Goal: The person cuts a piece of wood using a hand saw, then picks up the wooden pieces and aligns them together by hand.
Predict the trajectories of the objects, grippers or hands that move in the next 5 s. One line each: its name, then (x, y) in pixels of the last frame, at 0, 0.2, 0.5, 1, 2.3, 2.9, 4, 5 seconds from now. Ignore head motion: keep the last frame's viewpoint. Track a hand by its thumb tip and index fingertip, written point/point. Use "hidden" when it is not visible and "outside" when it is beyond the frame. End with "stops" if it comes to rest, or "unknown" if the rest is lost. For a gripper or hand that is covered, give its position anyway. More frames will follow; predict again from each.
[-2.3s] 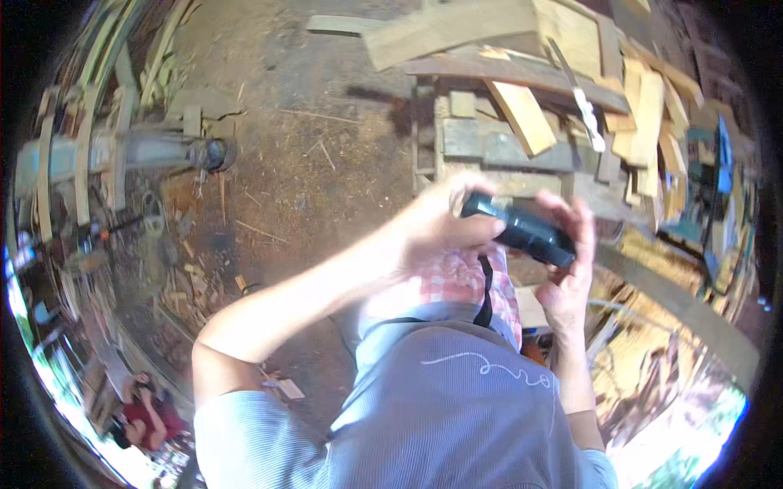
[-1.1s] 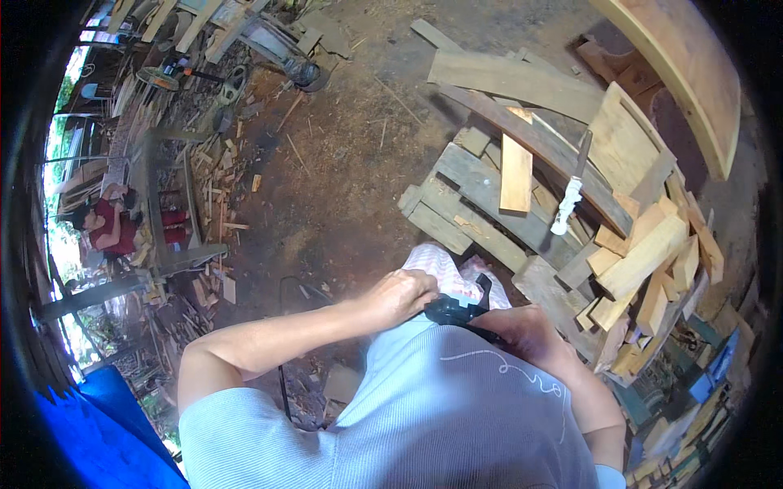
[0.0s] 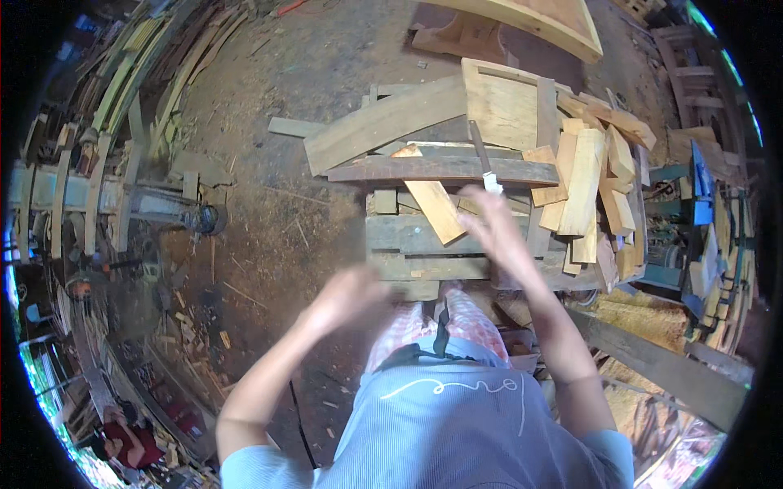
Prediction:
hand saw with white handle: (487, 169) (483, 170) (498, 184) (511, 221) (501, 200) (500, 178) stops
long dark wooden plank with pointed end: (443, 169) (441, 169) (441, 172) (438, 184) (436, 185) (439, 182) (447, 186) (445, 183)
left hand: (385, 290)/(378, 282) (425, 186)/(415, 155) (450, 182)/(454, 157) (471, 167)/(462, 159) (469, 170)/(461, 170) (476, 169)/(469, 169) stops
right hand: (459, 220)/(465, 189) (482, 200)/(496, 172) (498, 219)/(509, 195) (507, 258)/(517, 234) (501, 237)/(504, 213) (506, 219)/(506, 200) (506, 208)/(509, 186) (509, 214)/(508, 191)

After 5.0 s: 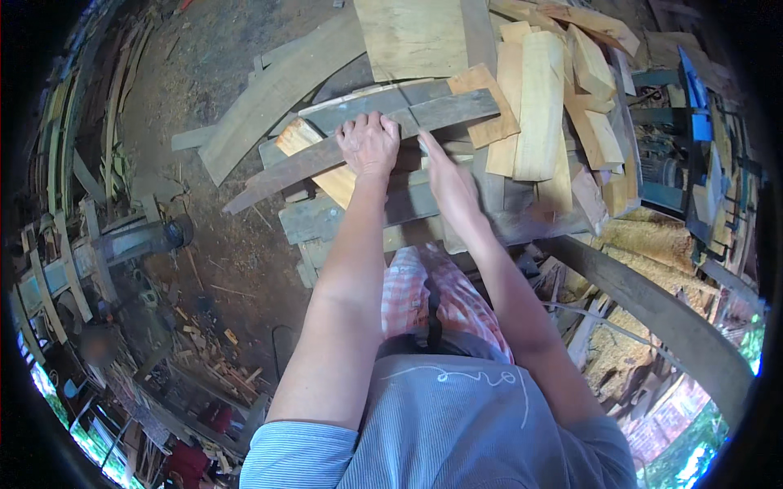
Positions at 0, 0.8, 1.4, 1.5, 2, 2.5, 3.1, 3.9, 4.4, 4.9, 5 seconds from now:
hand saw with white handle: (418, 128) (415, 136) (409, 114) (412, 135) (420, 135) (417, 141) (414, 124) (444, 165) (442, 169) (427, 129) (429, 143)
right hand: (437, 170)/(432, 141) (437, 181)/(429, 150) (429, 151)/(421, 124) (434, 176)/(426, 147) (440, 181)/(432, 147) (435, 182)/(428, 151) (429, 163)/(424, 134) (460, 214)/(458, 180) (455, 219)/(454, 185) (443, 175)/(439, 141) (441, 192)/(437, 158)

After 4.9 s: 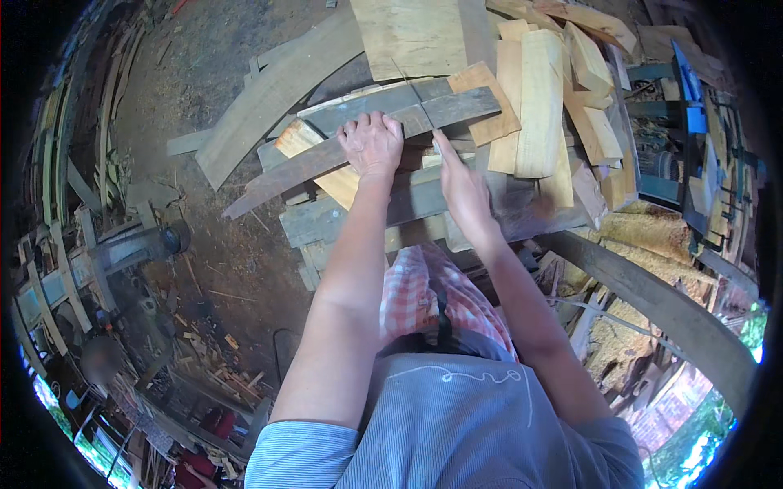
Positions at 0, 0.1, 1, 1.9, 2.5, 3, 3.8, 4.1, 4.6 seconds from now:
hand saw with white handle: (432, 126) (434, 140) (437, 144) (437, 156) (433, 132) (438, 165) (438, 149) (436, 140) (435, 136)
left hand: (385, 117)/(379, 119) (382, 120)/(376, 122) (384, 115)/(376, 117) (380, 116)/(372, 118) (383, 114)/(375, 114) (381, 116)/(372, 117) (383, 110)/(374, 113) (376, 106)/(365, 108) (372, 104)/(364, 109)
right hand: (449, 172)/(445, 138) (447, 189)/(443, 155) (448, 184)/(446, 153) (449, 201)/(446, 168) (446, 176)/(442, 145) (446, 198)/(444, 168) (448, 194)/(444, 165) (450, 179)/(445, 150) (450, 179)/(445, 148)

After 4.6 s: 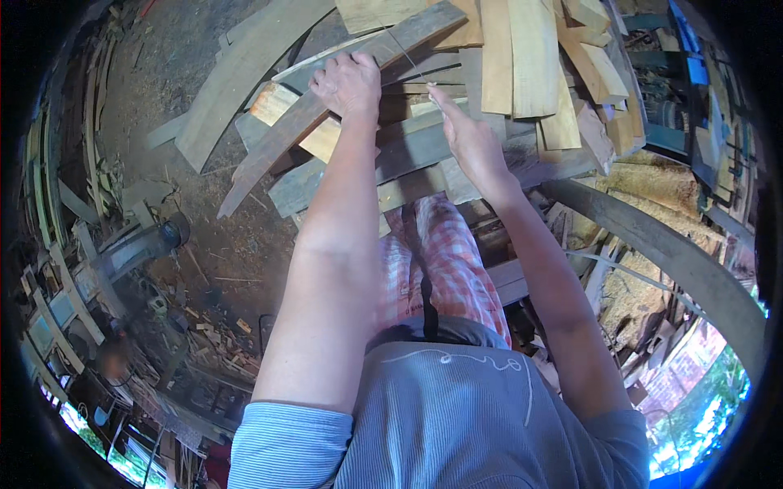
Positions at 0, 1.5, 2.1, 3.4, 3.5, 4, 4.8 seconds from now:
hand saw with white handle: (423, 77) (418, 71) (403, 42) (446, 76) (435, 59) (408, 42) (424, 57)
left hand: (353, 55)/(345, 62) (352, 55)/(342, 62) (358, 52)/(349, 60) (380, 43)/(370, 48) stops
right hand: (445, 122)/(436, 89) (439, 99)/(425, 72) (428, 71)/(416, 47) (478, 115)/(465, 85) (466, 99)/(452, 71) (440, 76)/(425, 52) (455, 96)/(442, 68)

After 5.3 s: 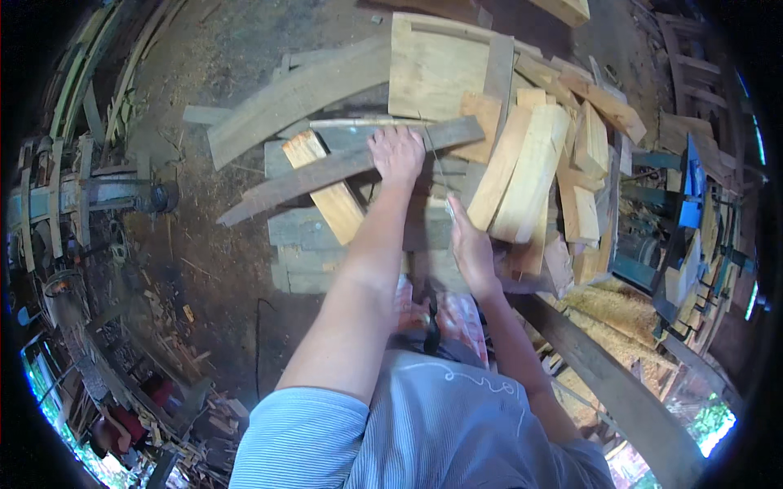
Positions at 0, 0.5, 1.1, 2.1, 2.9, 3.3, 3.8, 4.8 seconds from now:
hand saw with white handle: (444, 182) (433, 141) (440, 171) (428, 153) (432, 166) (431, 168) (428, 140) (442, 168)
right hand: (454, 228)/(454, 199) (447, 182)/(445, 157) (453, 209)/(451, 182) (443, 188)/(440, 164) (445, 204)/(442, 178) (442, 197)/(438, 172) (443, 173)/(440, 149) (457, 207)/(452, 182)

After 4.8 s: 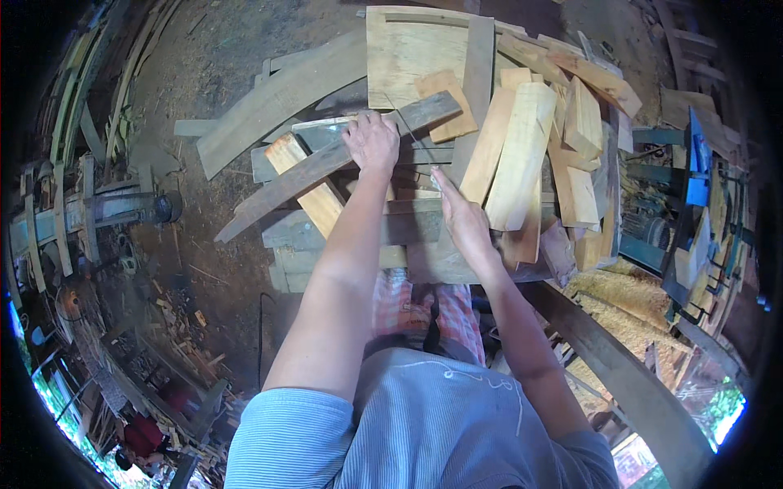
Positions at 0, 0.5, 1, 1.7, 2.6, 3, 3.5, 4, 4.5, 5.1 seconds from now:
hand saw with white handle: (427, 158) (413, 135) (410, 134) (415, 125) (415, 164) (415, 144) (411, 126) (444, 165) (443, 167) (439, 169)
left hand: (383, 118)/(375, 119) (388, 129)/(381, 132) (390, 130)/(381, 132) (398, 127)/(390, 128) (382, 125)/(373, 127) (386, 127)/(378, 126) (394, 125)/(386, 126) (389, 128)/(380, 129) (397, 124)/(388, 125) (399, 119)/(389, 124)
right hand: (445, 197)/(438, 171) (431, 178)/(425, 149) (427, 173)/(421, 146) (428, 160)/(425, 132) (425, 192)/(420, 165) (430, 183)/(424, 156) (428, 159)/(422, 135) (462, 211)/(457, 182) (460, 211)/(455, 182) (455, 211)/(453, 182)

